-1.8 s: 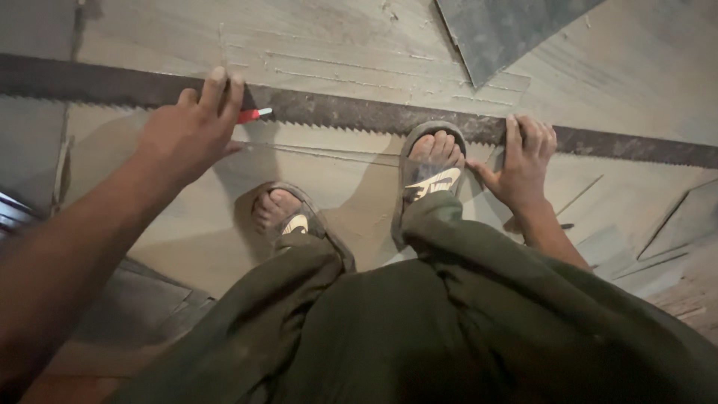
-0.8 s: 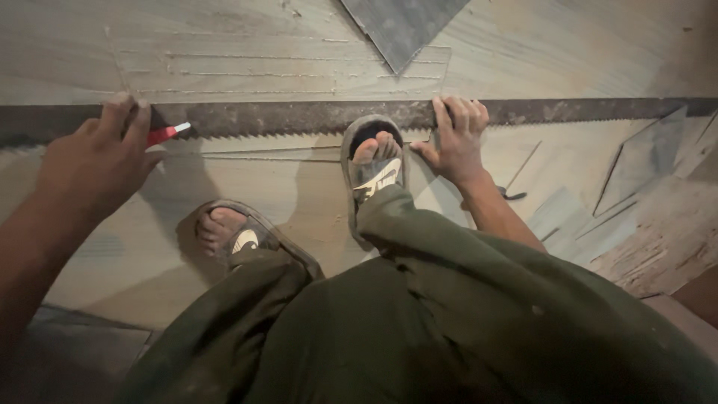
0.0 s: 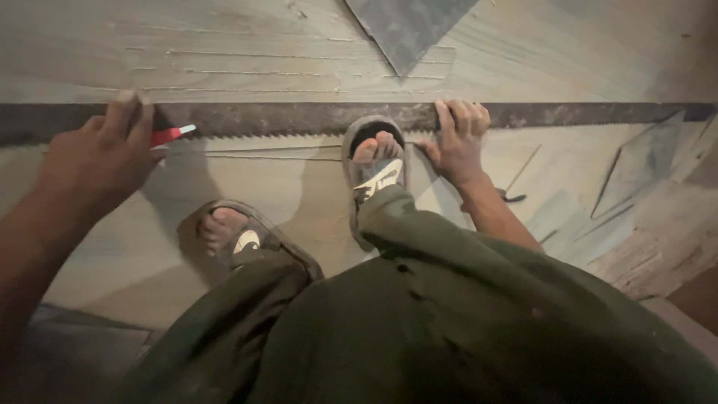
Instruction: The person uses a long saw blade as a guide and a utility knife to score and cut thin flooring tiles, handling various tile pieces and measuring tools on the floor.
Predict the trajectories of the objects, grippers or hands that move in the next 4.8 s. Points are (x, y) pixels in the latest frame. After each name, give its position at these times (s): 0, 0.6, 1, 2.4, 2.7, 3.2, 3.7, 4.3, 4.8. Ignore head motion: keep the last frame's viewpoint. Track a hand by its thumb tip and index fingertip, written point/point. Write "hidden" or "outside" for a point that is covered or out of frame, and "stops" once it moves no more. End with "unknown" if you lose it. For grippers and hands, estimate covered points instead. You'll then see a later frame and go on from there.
red utility knife: (166, 136) (151, 142) (153, 145) (158, 134) (128, 83) (142, 92) (141, 126) (194, 149) (183, 144)
long rusty saw blade: (288, 118) (276, 122) (280, 125) (290, 122) (291, 128) (296, 135) (287, 132) (283, 132) (289, 126)
left hand: (160, 159)/(142, 101) (145, 163)/(129, 111) (144, 167)/(127, 114) (151, 150)/(134, 95) (132, 117)/(107, 42) (149, 128)/(132, 61) (129, 146)/(119, 129) (190, 162)/(189, 142) (169, 153)/(173, 133)

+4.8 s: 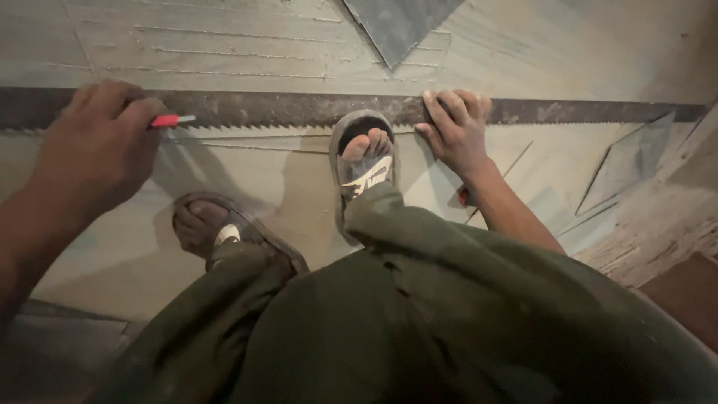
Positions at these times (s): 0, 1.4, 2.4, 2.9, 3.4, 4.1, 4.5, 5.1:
red utility knife: (165, 121) (148, 131) (151, 150) (151, 138) (150, 141) (211, 184) (224, 202) (217, 200)
long rusty saw blade: (280, 110) (259, 120) stops
left hand: (149, 130)/(153, 109) (137, 142)/(136, 101) (129, 155)/(135, 115) (134, 141)/(139, 104) (129, 144)/(137, 106) (214, 190)/(220, 185) (229, 208)/(233, 203) (221, 207)/(224, 202)
right hand: (415, 127)/(427, 94) (437, 69)/(444, 34) (440, 63)/(451, 50) (446, 50)/(454, 42) (443, 51)/(451, 44) (314, 164)/(299, 138) (304, 134)/(302, 63) (316, 117)/(315, 46)

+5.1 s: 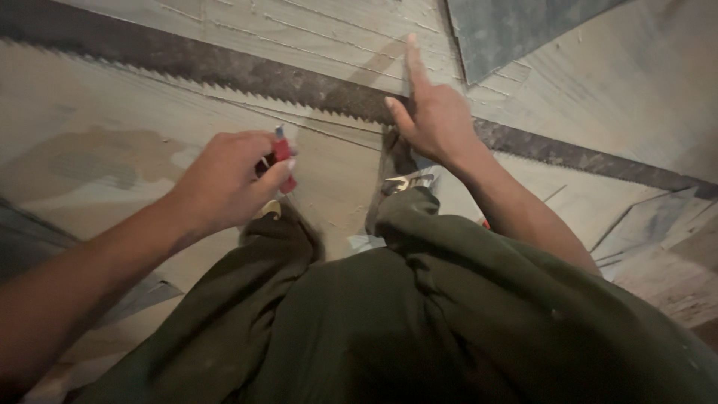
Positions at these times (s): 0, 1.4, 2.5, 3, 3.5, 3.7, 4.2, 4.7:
red utility knife: (284, 157) (289, 156) (339, 164) (316, 154) (306, 150) (305, 155) (311, 156) (316, 158)
left hand: (288, 165)/(288, 161) (296, 163)/(296, 153) (189, 203)/(195, 178) (205, 220)/(224, 196) (212, 223)/(216, 204) (212, 221)/(219, 209) outside outside
right hand: (389, 103)/(415, 33) (357, 154)/(403, 66) (345, 177)/(346, 165) (325, 168)/(313, 152) (320, 164)/(310, 142) (314, 167)/(306, 146) (316, 165)/(308, 146) (322, 169)/(316, 150)

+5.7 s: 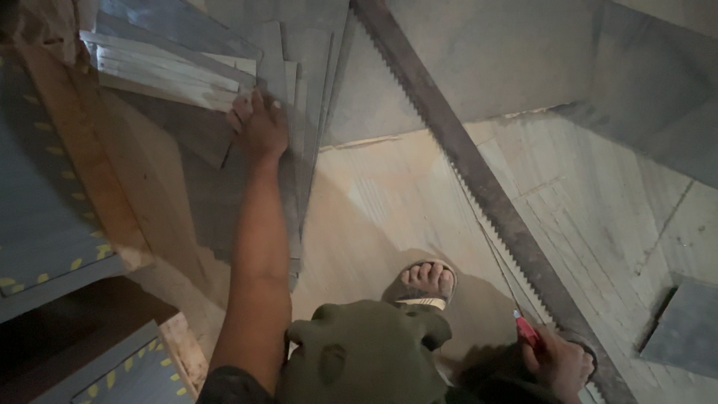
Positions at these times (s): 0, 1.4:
left hand: (278, 106)/(255, 90) (251, 83)/(213, 70)

